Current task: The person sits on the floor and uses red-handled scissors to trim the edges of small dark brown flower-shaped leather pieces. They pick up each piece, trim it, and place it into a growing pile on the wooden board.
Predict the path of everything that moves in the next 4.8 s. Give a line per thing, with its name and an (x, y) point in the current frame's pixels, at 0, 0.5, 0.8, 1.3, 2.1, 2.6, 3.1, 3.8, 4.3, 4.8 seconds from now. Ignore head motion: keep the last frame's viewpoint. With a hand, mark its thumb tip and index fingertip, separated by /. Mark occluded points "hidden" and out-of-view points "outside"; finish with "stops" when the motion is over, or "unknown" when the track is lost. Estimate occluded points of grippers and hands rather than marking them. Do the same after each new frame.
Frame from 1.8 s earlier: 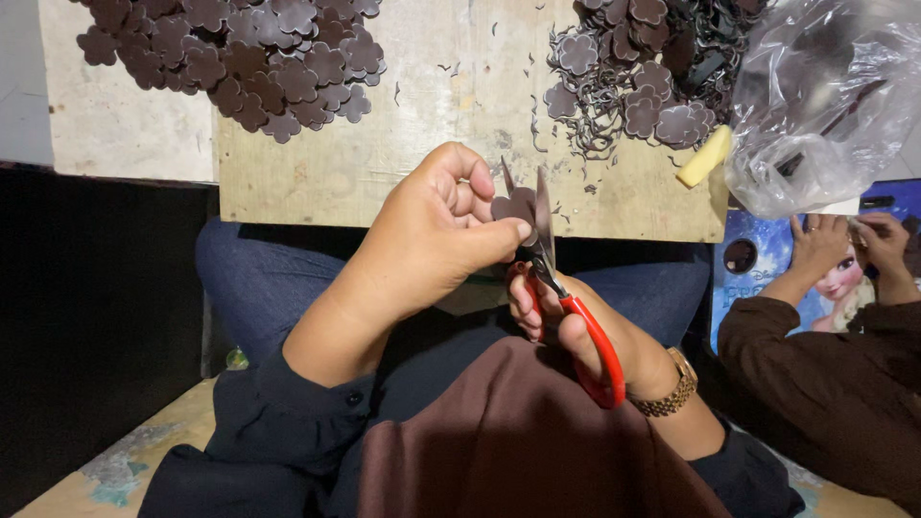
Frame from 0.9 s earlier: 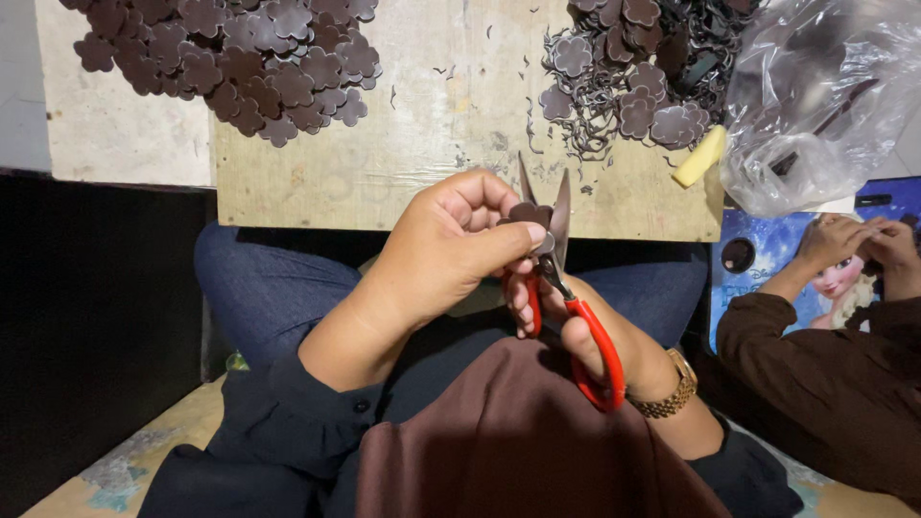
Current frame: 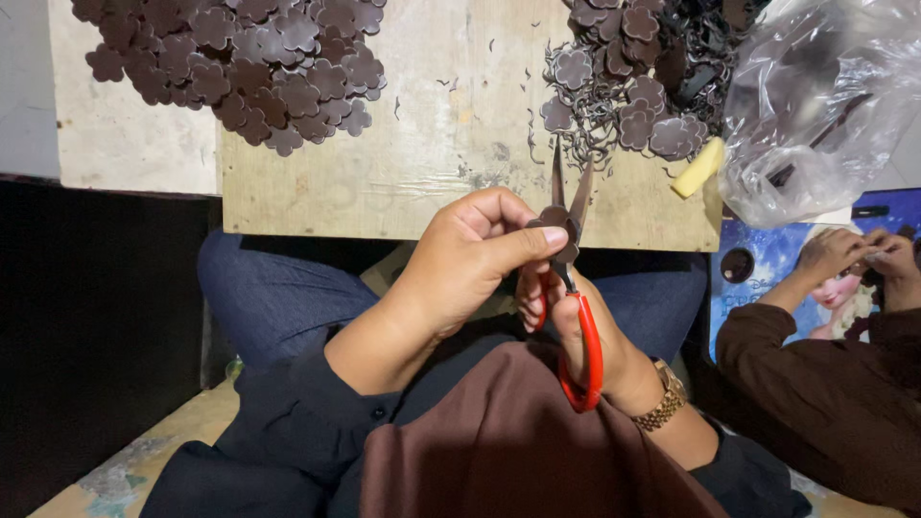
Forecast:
red-handled scissors: (564, 270) (563, 270) (565, 267) (563, 264) (564, 269) (589, 245) (575, 235) (556, 272) stops
brown leather flower piece: (553, 233) (553, 228) (557, 224) (555, 222) (550, 229) (530, 219) (517, 204) (524, 209) (526, 206) (531, 208)
left hand: (552, 233)/(535, 236) (546, 224)/(543, 224) (553, 220)/(549, 224) (551, 217)/(544, 218) (554, 225)/(550, 225) (529, 214)/(531, 203) (522, 211)/(517, 194) (525, 216)/(518, 196) (534, 212)/(515, 195) (534, 216)/(514, 199)
right hand: (572, 304)/(527, 295) (579, 304)/(517, 302) (568, 303)/(519, 295) (560, 291)/(526, 295) (583, 314)/(523, 305) (606, 269)/(559, 280) (566, 255)/(540, 259) (585, 323)/(515, 290) (578, 319)/(519, 302) (574, 320)/(521, 308)

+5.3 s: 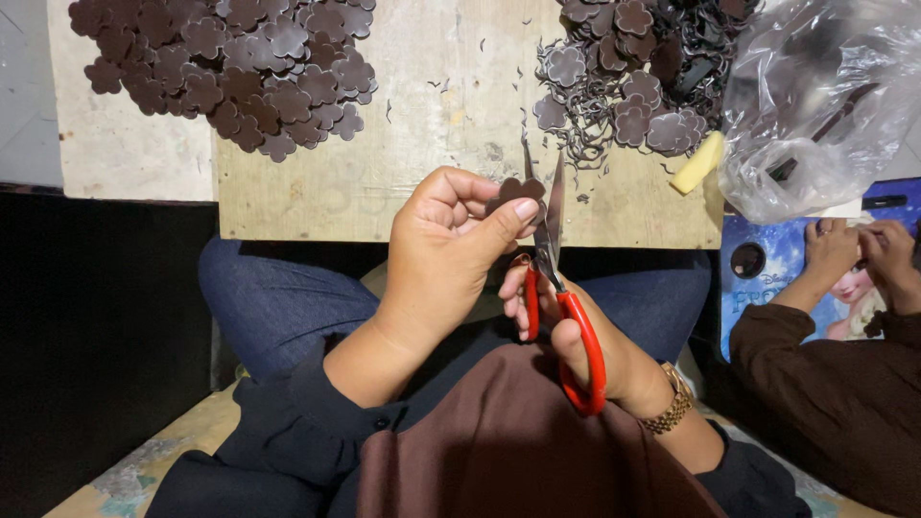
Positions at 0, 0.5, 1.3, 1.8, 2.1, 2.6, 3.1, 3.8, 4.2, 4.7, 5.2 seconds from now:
brown leather flower piece: (518, 203) (518, 201) (505, 204) (510, 218) (509, 216) (510, 217) (523, 224) (534, 234) (536, 232) (537, 238) (548, 231)
left hand: (518, 211)/(498, 200) (519, 208)/(498, 194) (510, 212)/(486, 168) (510, 226)/(485, 171) (510, 222)/(482, 172) (508, 223)/(481, 176) (524, 230)/(501, 191) (533, 240)/(516, 215) (534, 242)/(519, 221) (532, 239)/(521, 229) (546, 230)/(530, 223)
right hand: (574, 336)/(506, 291) (562, 305)/(525, 311) (557, 306)/(538, 318) (568, 327)/(526, 317) (574, 320)/(542, 324) (564, 311)/(540, 320) (575, 319)/(536, 316) (580, 336)/(516, 296) (597, 333)/(512, 311) (583, 329)/(518, 310) (568, 315)/(523, 296)

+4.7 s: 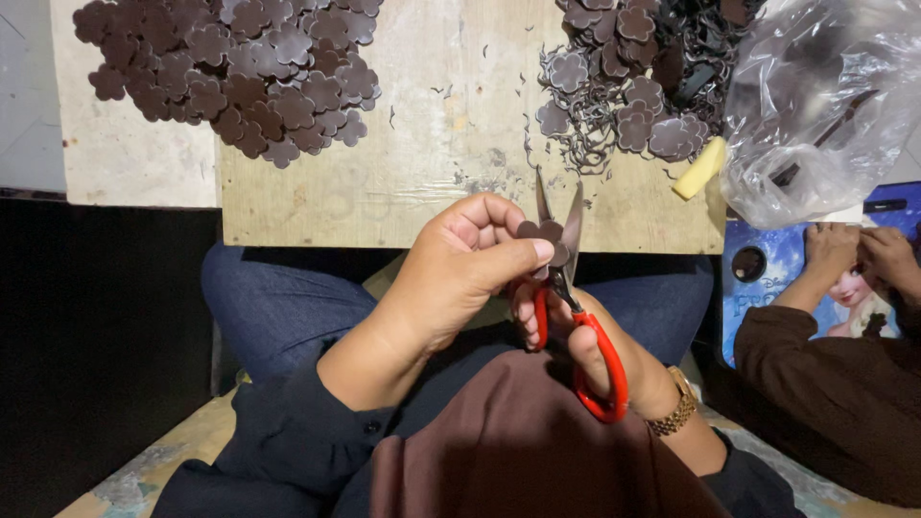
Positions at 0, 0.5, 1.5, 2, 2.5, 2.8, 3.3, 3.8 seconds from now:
red-handled scissors: (563, 288) (564, 281) (565, 280) (564, 274) (564, 276) (564, 275) (559, 272) (572, 250)
brown leather flower piece: (541, 245) (551, 238) (545, 242) (549, 236) (546, 233) (545, 233) (536, 228) (475, 182)
left hand: (536, 246)/(524, 235) (549, 236)/(533, 229) (539, 236)/(534, 241) (542, 233)/(537, 230) (540, 229)/(535, 227) (541, 225)/(537, 223) (533, 220)/(530, 213) (475, 178)/(480, 169)
right hand: (587, 336)/(521, 316) (572, 322)/(526, 302) (599, 338)/(516, 296) (578, 313)/(523, 299) (587, 326)/(525, 310) (575, 317)/(529, 304) (566, 298)/(538, 313) (545, 276)/(558, 273)

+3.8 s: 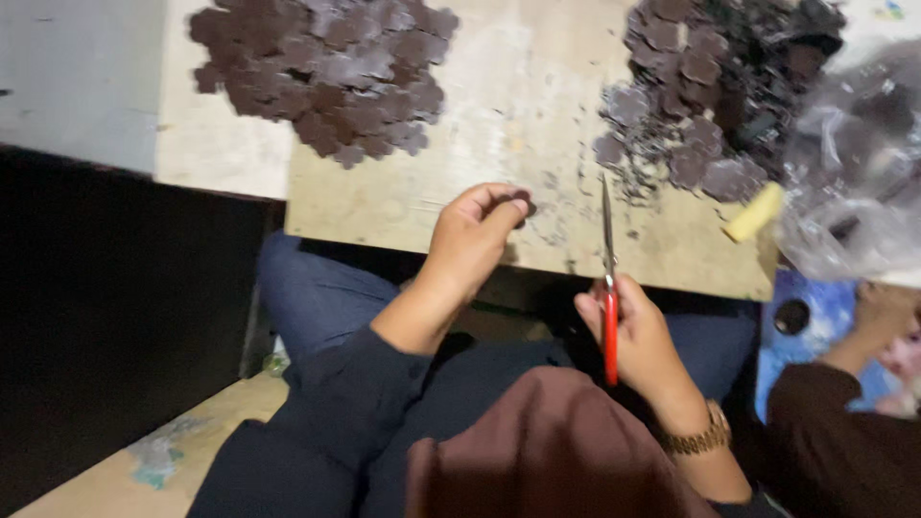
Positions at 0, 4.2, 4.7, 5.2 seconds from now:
red-handled scissors: (609, 281) (624, 201) (626, 198) (639, 195)
right hand: (578, 303)/(592, 302) (603, 221)/(639, 205) (609, 218)/(643, 206) (616, 215)/(654, 204)

